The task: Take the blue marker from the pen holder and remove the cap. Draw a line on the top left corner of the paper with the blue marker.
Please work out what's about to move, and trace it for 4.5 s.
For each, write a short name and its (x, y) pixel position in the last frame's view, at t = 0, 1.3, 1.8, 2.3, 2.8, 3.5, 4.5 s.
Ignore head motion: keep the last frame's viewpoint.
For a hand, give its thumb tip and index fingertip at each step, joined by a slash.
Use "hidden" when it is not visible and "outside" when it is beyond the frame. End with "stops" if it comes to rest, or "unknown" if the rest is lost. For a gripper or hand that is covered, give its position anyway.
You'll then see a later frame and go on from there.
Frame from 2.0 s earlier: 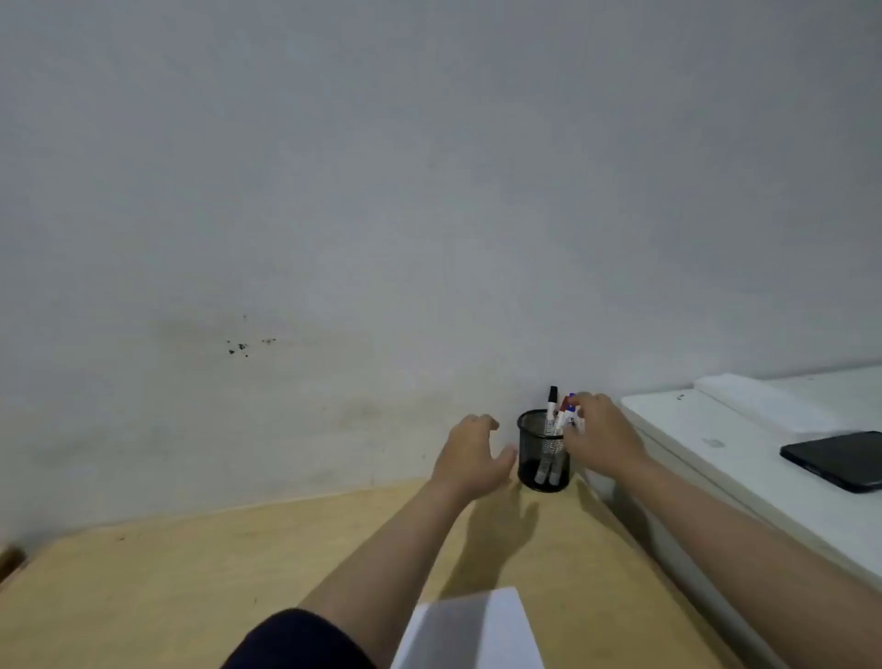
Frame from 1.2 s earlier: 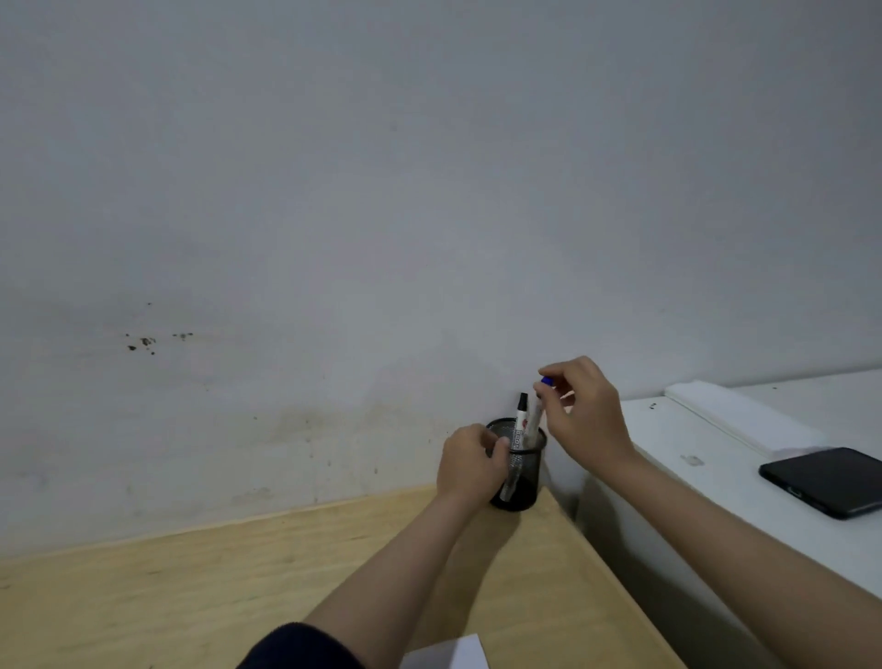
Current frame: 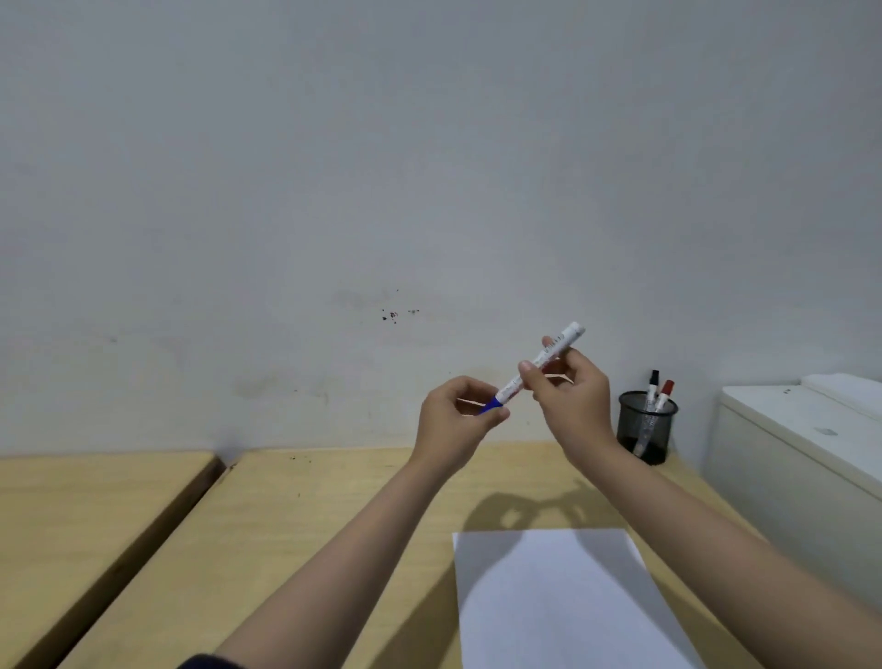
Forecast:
blue marker with white barrel: (535, 366) (569, 439) (540, 485) (513, 501) (501, 508) (495, 507) (558, 474)
blue marker cap: (492, 406) (475, 502) stops
left hand: (507, 410)/(499, 398) (471, 514)/(479, 490) (467, 539)/(458, 520) (472, 571)/(461, 557) (470, 574)/(461, 555) (468, 575)/(458, 555) (478, 505)/(484, 502)
right hand: (524, 362)/(538, 340) (540, 451)/(548, 447) (497, 482)/(503, 485) (464, 494)/(486, 508) (460, 507)/(483, 516) (461, 520)/(480, 520) (509, 465)/(519, 462)

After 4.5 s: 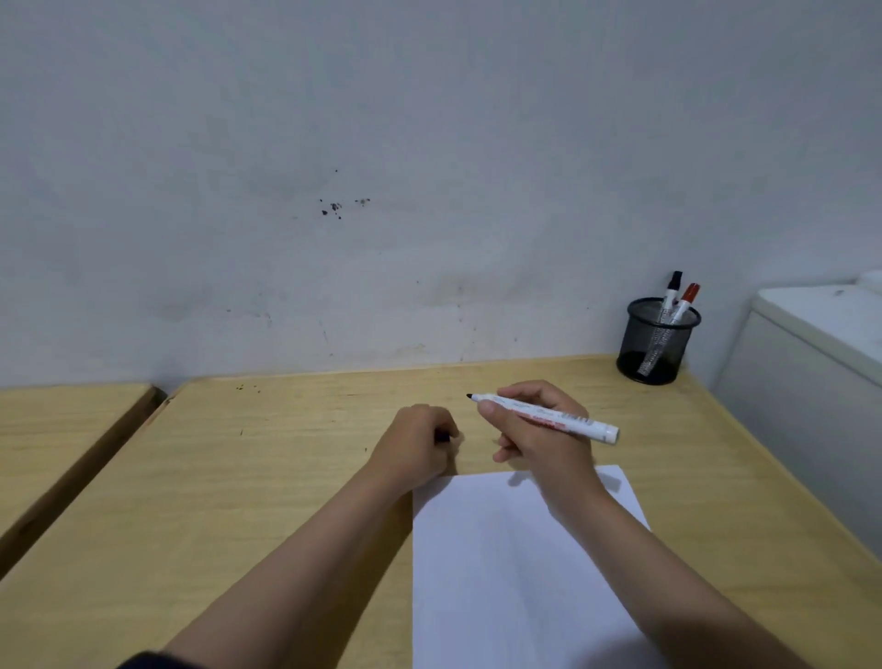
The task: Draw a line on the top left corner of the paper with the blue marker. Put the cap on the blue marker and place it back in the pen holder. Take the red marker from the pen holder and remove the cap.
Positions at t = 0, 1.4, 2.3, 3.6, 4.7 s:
blue marker with white barrel: (546, 417) (623, 458) (644, 333) (671, 329) (671, 329)
blue marker cap: (441, 436) (489, 494) (679, 259) hidden (690, 291)
red marker with white barrel: (670, 328) (670, 328) hidden (679, 302) (564, 420)
red marker cap: (690, 292) (690, 292) hidden (691, 267) (532, 506)
left hand: (451, 443)/(457, 438) (503, 519)/(503, 484) (585, 363)/(563, 330) (668, 312)/(644, 322) (536, 478)/(547, 455)
right hand: (482, 406)/(497, 400) (569, 498)/(528, 456) (655, 291)/(690, 229) (669, 271)/(687, 273) (602, 468)/(624, 433)

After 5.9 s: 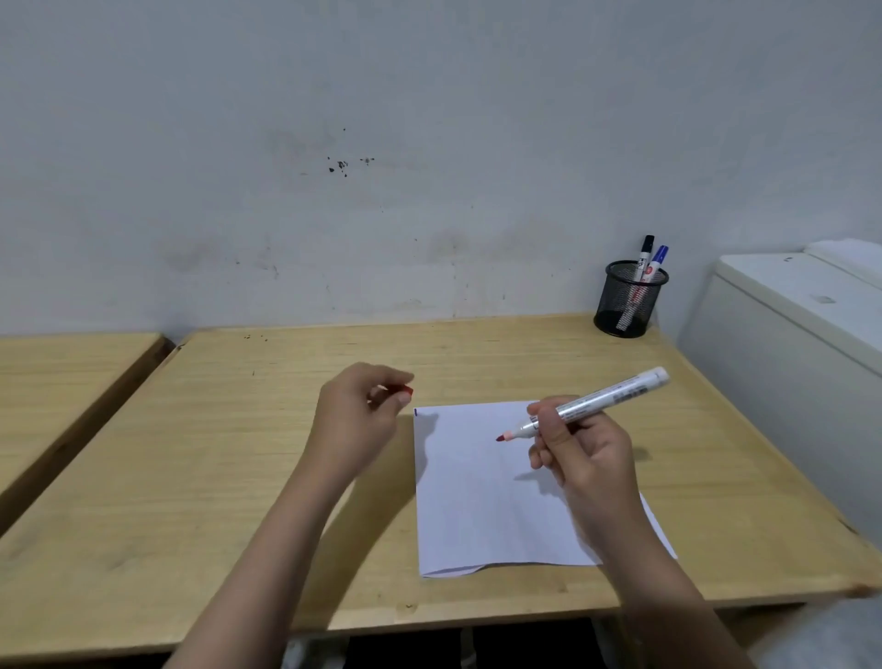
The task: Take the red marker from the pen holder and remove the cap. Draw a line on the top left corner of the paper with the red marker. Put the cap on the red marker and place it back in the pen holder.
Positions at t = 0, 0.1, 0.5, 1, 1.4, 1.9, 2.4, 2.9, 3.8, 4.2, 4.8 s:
red marker with white barrel: (586, 404) (577, 408) (568, 391) (475, 360) (462, 382) (456, 382) (472, 377) (478, 373) (466, 372) (463, 369) (457, 341)
red marker cap: (401, 392) (400, 377) (411, 389) (409, 389) (409, 389) (409, 389) (409, 389) (409, 390) (411, 372) (408, 369) (416, 338)
left hand: (405, 394)/(413, 379) (404, 385)/(409, 362) (406, 399)/(408, 368) (427, 436)/(409, 421) (422, 436)/(412, 424) (422, 434)/(415, 428) (421, 435)/(413, 429) (407, 397)/(420, 381) (407, 377)/(413, 367) (406, 374)/(411, 364) (413, 337)/(414, 330)
right hand: (539, 408)/(527, 413) (532, 416)/(521, 419) (521, 402)/(516, 406) (426, 356)/(439, 370) (425, 380)/(442, 404) (420, 386)/(437, 407) (433, 371)/(445, 392) (444, 364)/(443, 367) (430, 372)/(431, 372) (426, 374)/(428, 372) (444, 350)/(447, 327)

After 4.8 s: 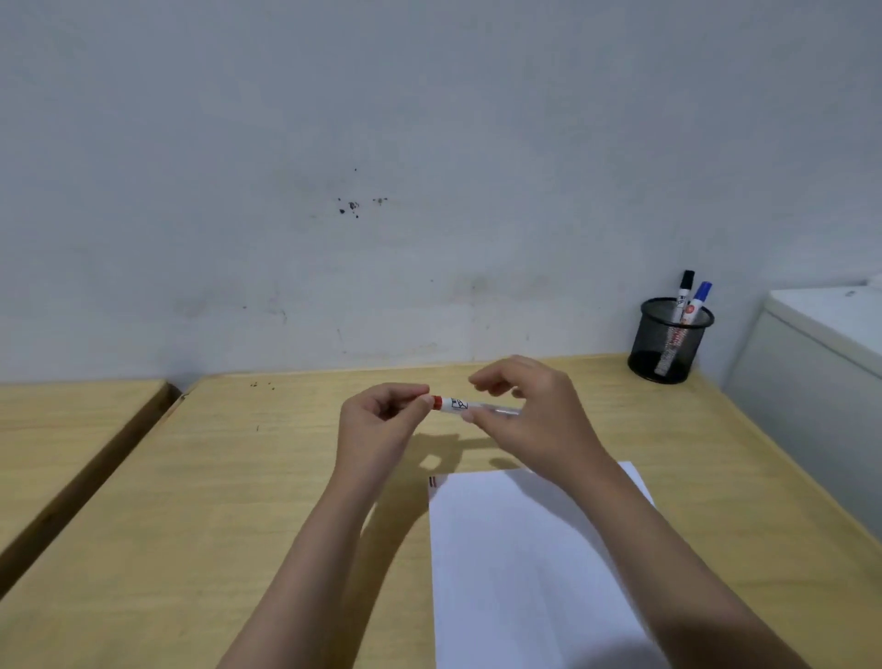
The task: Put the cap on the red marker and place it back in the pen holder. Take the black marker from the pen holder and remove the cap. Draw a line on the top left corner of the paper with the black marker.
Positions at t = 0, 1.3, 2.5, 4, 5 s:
red marker with white barrel: (481, 410) hidden (682, 324) stops
red marker cap: (434, 403) hidden (689, 286) stops
black marker with white barrel: (678, 316) (679, 312) (598, 337) (595, 418) (495, 450)
black marker cap: (686, 279) (690, 277) (549, 390) (425, 433) (430, 442)
left hand: (431, 398)/(432, 390) (682, 313)/(661, 309) (566, 369)/(576, 364) (421, 442)/(434, 412) (441, 513)/(432, 502)
right hand: (466, 415)/(469, 388) (684, 288)/(693, 270) (601, 344)/(607, 326) (539, 426)/(545, 423) (442, 443)/(465, 461)

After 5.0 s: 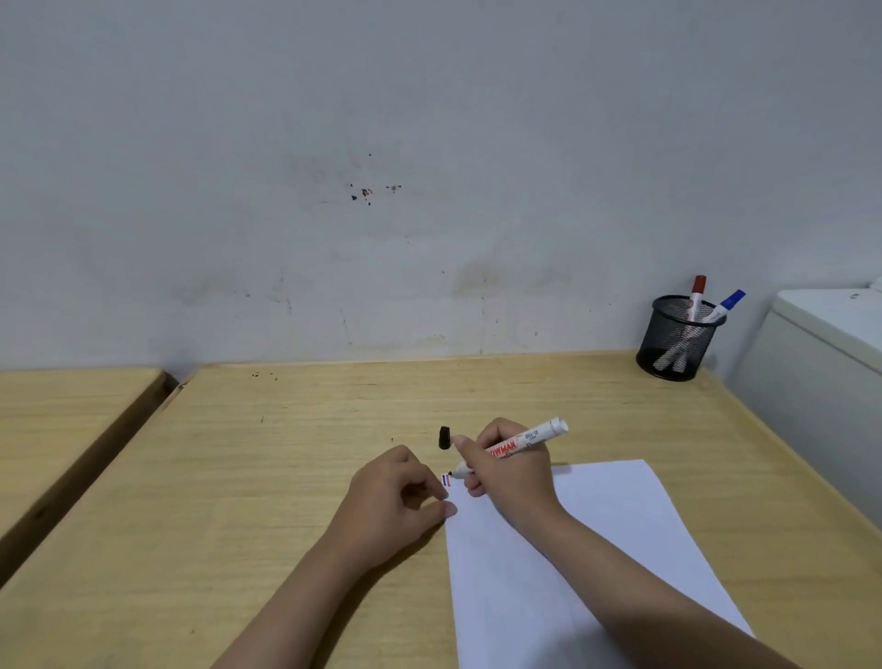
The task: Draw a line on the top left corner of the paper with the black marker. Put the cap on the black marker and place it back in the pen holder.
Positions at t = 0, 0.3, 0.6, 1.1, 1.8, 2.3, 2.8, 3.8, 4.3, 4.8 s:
black marker with white barrel: (511, 446) (509, 446) (506, 444) (517, 443) (563, 423) (601, 428) (619, 431) (766, 296) (763, 276) (702, 321)
black marker cap: (444, 437) (444, 437) (444, 437) (444, 437) (460, 428) (499, 424) (519, 415) (809, 243) (809, 226) (715, 279)
left hand: (456, 509)/(448, 497) (455, 509)/(449, 495) (457, 507)/(450, 496) (457, 505)/(450, 497) (458, 427)/(463, 423) (494, 429)/(498, 418) (511, 422)/(511, 404) (678, 308)/(669, 291) (691, 333)/(682, 309) (679, 345)/(688, 302)
right hand: (457, 438)/(482, 456) (463, 443)/(488, 459) (461, 446)/(484, 458) (468, 441)/(490, 453) (511, 405)/(510, 405) (543, 429)/(537, 424) (547, 428)/(544, 403) (772, 282)/(818, 216) (781, 252)/(817, 208) (705, 295)/(715, 264)

